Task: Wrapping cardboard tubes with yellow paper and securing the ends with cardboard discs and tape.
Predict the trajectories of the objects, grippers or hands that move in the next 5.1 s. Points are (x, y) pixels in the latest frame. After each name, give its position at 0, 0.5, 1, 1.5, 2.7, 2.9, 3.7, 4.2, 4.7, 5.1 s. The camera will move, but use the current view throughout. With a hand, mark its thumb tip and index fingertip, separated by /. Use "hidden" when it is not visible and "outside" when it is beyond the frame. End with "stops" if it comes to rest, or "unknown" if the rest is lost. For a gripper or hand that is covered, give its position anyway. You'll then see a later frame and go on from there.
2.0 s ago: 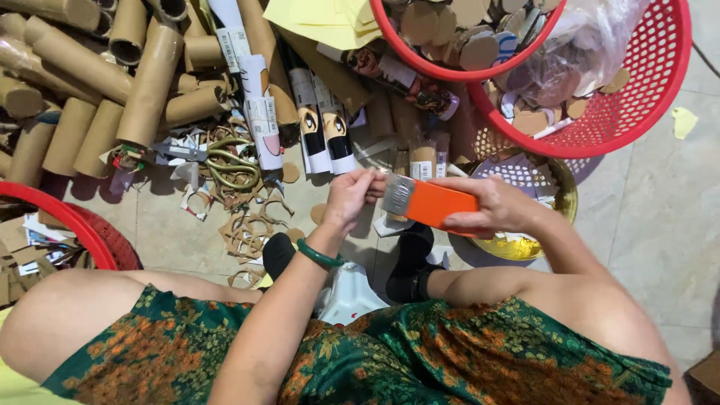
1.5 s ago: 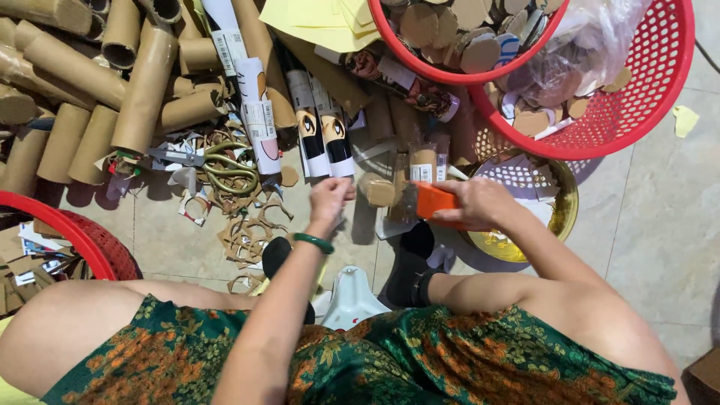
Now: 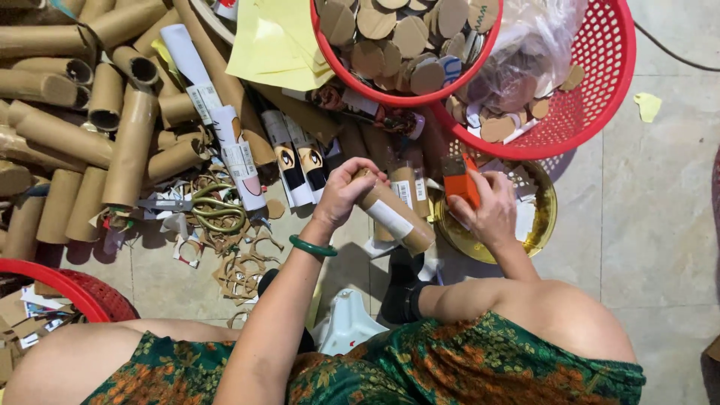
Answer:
orange tape dispenser: (461, 186) (486, 198) stops
capped cardboard tube with label: (394, 214) (401, 183) (382, 204) (386, 218) (318, 278) outside hidden hidden hidden hidden
bunch of capped cardboard tubes: (409, 189) (409, 189) (409, 189) (425, 200) (291, 265) outside hidden hidden hidden hidden
left hand: (371, 177)/(375, 170) (397, 149)/(371, 144) (396, 195)/(394, 193) (397, 221)/(386, 195) (335, 298)/(282, 180) outside/(146, 284) unknown
right hand: (453, 200)/(464, 172) (408, 219)/(417, 172) (411, 204)/(414, 193) (409, 232)/(421, 193) (384, 234)/(351, 125) (322, 355)/(250, 151) outside unknown

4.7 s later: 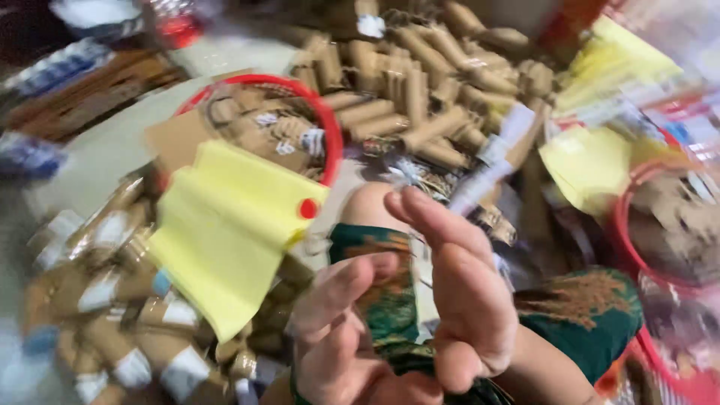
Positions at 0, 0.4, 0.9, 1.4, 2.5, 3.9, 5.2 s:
rolled cartoon tiger sticker: (500, 158) (500, 158) (500, 158) (526, 163) (496, 184) (560, 232) (527, 217)
brown cardboard tube: hidden hidden hidden hidden hidden (544, 273) (522, 286)
white barcode label: (543, 147) (543, 147) (543, 147) (555, 153) hidden hidden (618, 248)
left hand: (424, 388)/(336, 322) (596, 243)/(607, 205) (497, 232)/(493, 219) (507, 204)/(506, 189) (479, 215)/(466, 198) (522, 250)/(522, 237) (539, 255)/(532, 237)
right hand: (465, 381)/(456, 245) (634, 253)/(659, 232) (560, 273)/(570, 267) (542, 272)/(552, 266) (544, 225)/(568, 222) (588, 262)/(607, 261) (568, 275)/(566, 272)

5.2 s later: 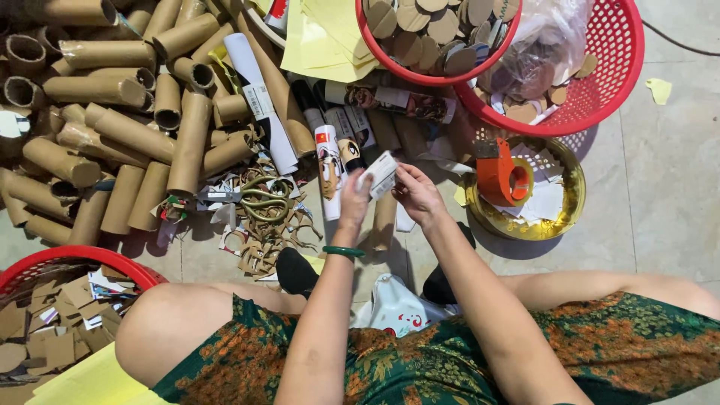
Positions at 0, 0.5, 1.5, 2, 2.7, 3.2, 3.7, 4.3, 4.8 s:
white barcode label: (380, 174) (372, 168) (403, 179) (400, 177) (398, 178) (390, 178) (397, 170) (396, 191) (395, 204)
left hand: (371, 177)/(354, 168) (380, 164)/(379, 158) (398, 180)/(398, 174) (398, 176)/(397, 174) (396, 177)/(395, 173) (382, 173)/(384, 172) (381, 170)/(383, 169) (351, 168)/(353, 165) (349, 194)/(350, 189)
right hand: (400, 169)/(397, 167) (404, 179)/(401, 180) (406, 179)/(406, 180) (403, 177)/(406, 173) (399, 180)/(403, 176) (397, 179)/(400, 176) (409, 170)/(409, 171) (427, 165)/(432, 153) (404, 205)/(404, 195)

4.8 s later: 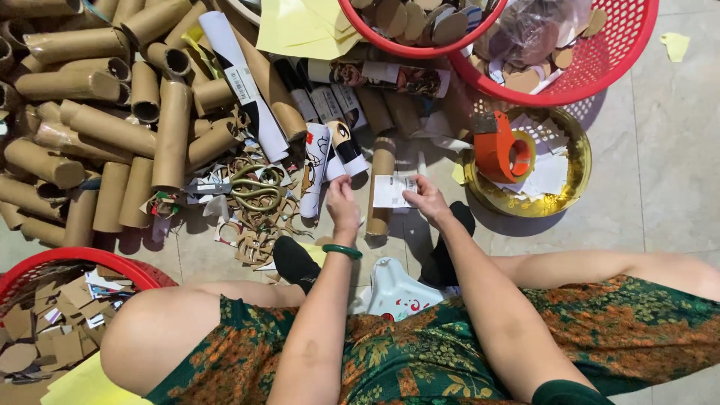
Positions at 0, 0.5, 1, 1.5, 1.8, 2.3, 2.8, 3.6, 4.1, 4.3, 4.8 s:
rolled cartoon tiger sticker: (314, 170) (314, 170) (314, 170) (314, 170) (314, 170) (322, 162) (346, 167) (364, 139) (387, 135) (434, 136) (394, 126)
brown cardboard tube: (381, 187) (384, 179) (398, 184) (389, 188) (389, 185) (380, 200) stops
left hand: (346, 183)/(347, 177) (389, 211)/(380, 184) (394, 207)/(395, 191) (391, 183)/(389, 186) (394, 191)/(404, 197) (330, 183)/(304, 168) (354, 171)/(344, 163) (363, 133)/(377, 136) (373, 115)/(385, 117) (422, 118)/(433, 115) (375, 99)/(394, 105)
right hand: (404, 192)/(404, 181) (403, 193)/(404, 180) (400, 185)/(410, 165) (396, 167)/(392, 165) (397, 160)/(392, 158) (396, 175)/(407, 162) (385, 162)/(389, 148) (395, 160)/(398, 160) (572, 141)/(569, 145) (599, 152)/(603, 157) (450, 182)/(451, 167)

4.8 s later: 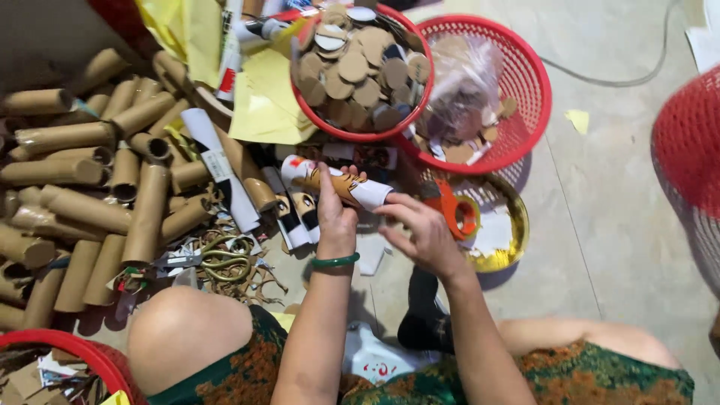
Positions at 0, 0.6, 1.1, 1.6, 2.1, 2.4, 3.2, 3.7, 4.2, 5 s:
rolled cartoon tiger sticker: (338, 183) (272, 192) (233, 201) (207, 189) (217, 187) (249, 197) (256, 204) (310, 216) (340, 217) (301, 292)
large yellow paper sheet: (266, 99) (266, 99) (266, 99) (266, 99) (248, 74) (278, 130) (414, 102) (464, 206) (506, 228) (344, 298)
left hand: (323, 163)/(341, 167) (270, 176)/(278, 174) (224, 188)/(221, 188) (228, 183)/(199, 177) (217, 184)/(210, 173) (229, 194)/(254, 179) (249, 191)/(259, 171) (315, 202)/(325, 197) (304, 287)/(322, 189) (326, 300)/(317, 255)
right hand: (384, 225)/(384, 213) (299, 238)/(295, 204) (304, 178)/(297, 188) (209, 93)/(210, 75) (290, 82)/(288, 72) (333, 123)/(337, 94) (489, 113)/(478, 107) (519, 140)/(517, 140) (357, 136)/(383, 116) (396, 220)/(399, 218)

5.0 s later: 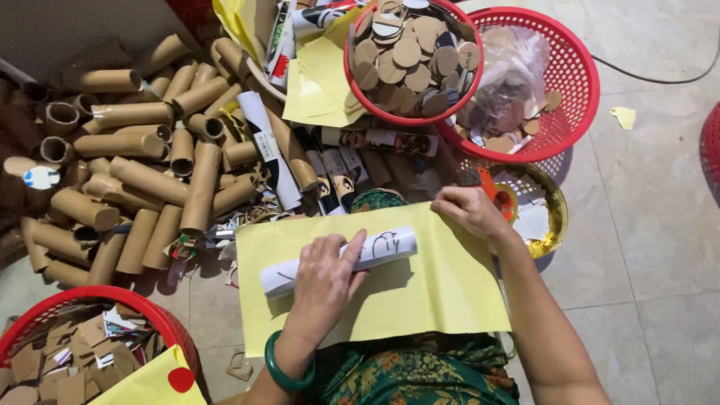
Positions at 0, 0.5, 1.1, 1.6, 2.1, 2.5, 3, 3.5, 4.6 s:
rolled cartoon tiger sticker: (340, 261) (345, 256) (343, 262) (354, 266) (351, 266) (350, 266) (356, 274) (341, 211) (335, 194)
large yellow paper sheet: (377, 276) (372, 262) (380, 271) (359, 255) (356, 256) (355, 257) (360, 245) (364, 256) (364, 256)
small yellow paper piece: hidden hidden hidden (558, 271) (482, 226) (464, 216) (427, 173) hidden hidden
left hand: (363, 272)/(359, 227) (374, 261)/(363, 220) (372, 261)/(352, 224) (376, 278)/(370, 235) (374, 279)/(369, 234) (375, 276)/(367, 233) (397, 314)/(375, 247) (352, 215)/(346, 194) (351, 187)/(335, 170)
right hand: (434, 204)/(437, 204) (427, 191)/(421, 198) (472, 225)/(474, 229) (522, 231)/(530, 221) (494, 200)/(498, 195) (467, 187)/(468, 177) (430, 188)/(428, 190) (418, 213)/(419, 204) (378, 262)/(383, 244)

